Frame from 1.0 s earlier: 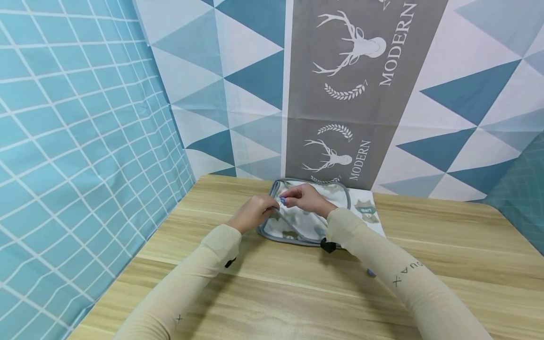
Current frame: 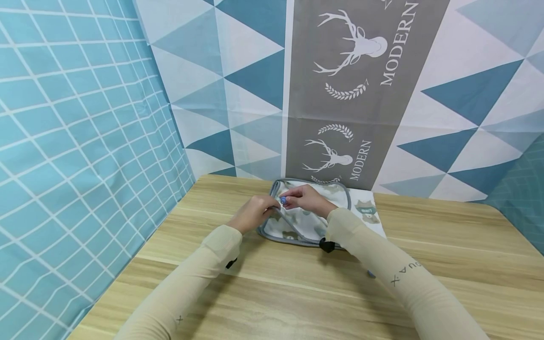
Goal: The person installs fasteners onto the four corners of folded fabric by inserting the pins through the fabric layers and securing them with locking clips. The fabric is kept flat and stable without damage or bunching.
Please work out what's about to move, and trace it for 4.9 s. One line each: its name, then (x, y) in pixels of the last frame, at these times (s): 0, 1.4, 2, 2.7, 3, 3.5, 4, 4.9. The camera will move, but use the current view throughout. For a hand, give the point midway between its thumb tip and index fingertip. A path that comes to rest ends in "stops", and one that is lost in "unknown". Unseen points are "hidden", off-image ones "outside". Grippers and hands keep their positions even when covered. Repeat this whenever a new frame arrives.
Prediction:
round blue locking clip: (283, 200) (283, 202) (281, 202) (281, 202) (281, 203) (280, 201) (278, 202) (301, 178)
left hand: (272, 210) (273, 211) (273, 211) (271, 210) (273, 208) (272, 207) (270, 207) (242, 215)
right hand: (279, 200) (277, 201) (276, 201) (277, 202) (277, 202) (276, 200) (276, 215) (308, 181)

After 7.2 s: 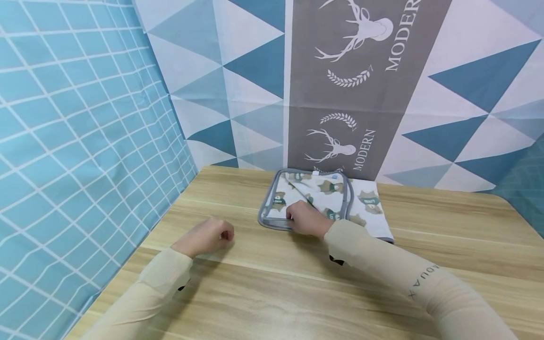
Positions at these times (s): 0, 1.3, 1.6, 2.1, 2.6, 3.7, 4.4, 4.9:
left hand: (222, 244) (281, 196) (282, 194) (285, 193) (284, 194) (282, 195) (280, 189) (282, 194)
right hand: (284, 223) (296, 189) (294, 190) (293, 192) (295, 190) (295, 192) (289, 197) (288, 202)

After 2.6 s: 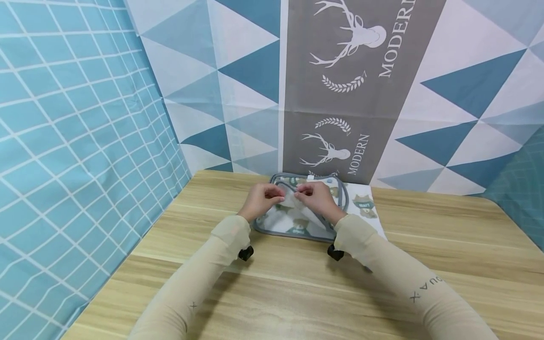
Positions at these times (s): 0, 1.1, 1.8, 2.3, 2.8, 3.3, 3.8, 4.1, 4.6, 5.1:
round blue locking clip: hidden hidden hidden hidden hidden hidden (364, 260) (333, 215) (298, 191) (291, 190)
left hand: (280, 199) (277, 199) (275, 193) (277, 199) (271, 205) (270, 206) (270, 204) (272, 202) (275, 200) (277, 200)
right hand: (290, 194) (290, 196) (285, 202) (283, 207) (296, 215) (354, 262) (361, 263) (328, 220) (295, 191) (287, 191)

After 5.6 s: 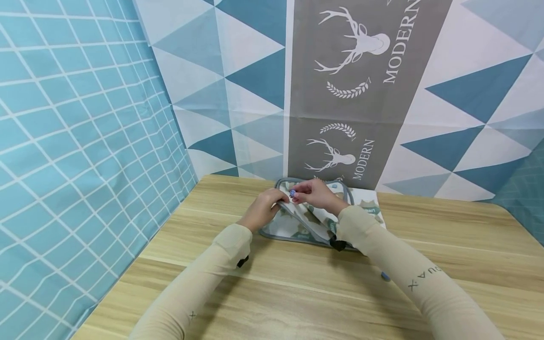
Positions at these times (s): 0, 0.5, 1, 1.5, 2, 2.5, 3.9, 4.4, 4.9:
left hand: (280, 204) (281, 204) (280, 204) (281, 204) (280, 205) (280, 206) (276, 204) (251, 220) (224, 238)
right hand: (288, 193) (288, 194) (286, 195) (288, 195) (286, 198) (286, 202) (286, 213) (294, 199) (321, 181)

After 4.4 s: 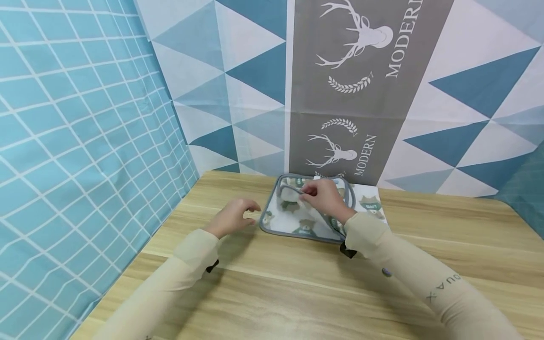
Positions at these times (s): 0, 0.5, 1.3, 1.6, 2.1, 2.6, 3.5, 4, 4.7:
left hand: (252, 217) (225, 234) (221, 236) (221, 236) (219, 235) (220, 235) (230, 224) (262, 208) (275, 197)
right hand: (295, 196) (322, 177) (336, 185) (297, 198) (279, 235) (282, 229) (283, 203) (290, 194) (289, 194)

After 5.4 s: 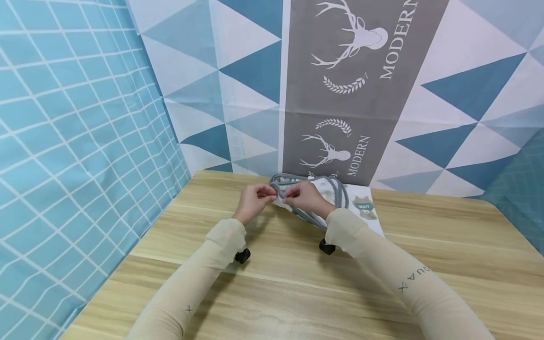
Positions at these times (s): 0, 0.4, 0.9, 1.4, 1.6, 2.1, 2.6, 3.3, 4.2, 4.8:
round blue locking clip: (379, 270) (379, 270) (379, 270) (379, 270) (379, 270) (378, 269) (339, 226) (289, 192) (280, 190) (280, 191)
left hand: (271, 196) (270, 193) (268, 198) (265, 205) (261, 206) (263, 204) (264, 202) (268, 199) stops
right hand: (278, 201) (276, 203) (274, 207) (298, 215) (332, 236) (373, 277) (333, 230) (284, 192) (275, 190) (274, 191)

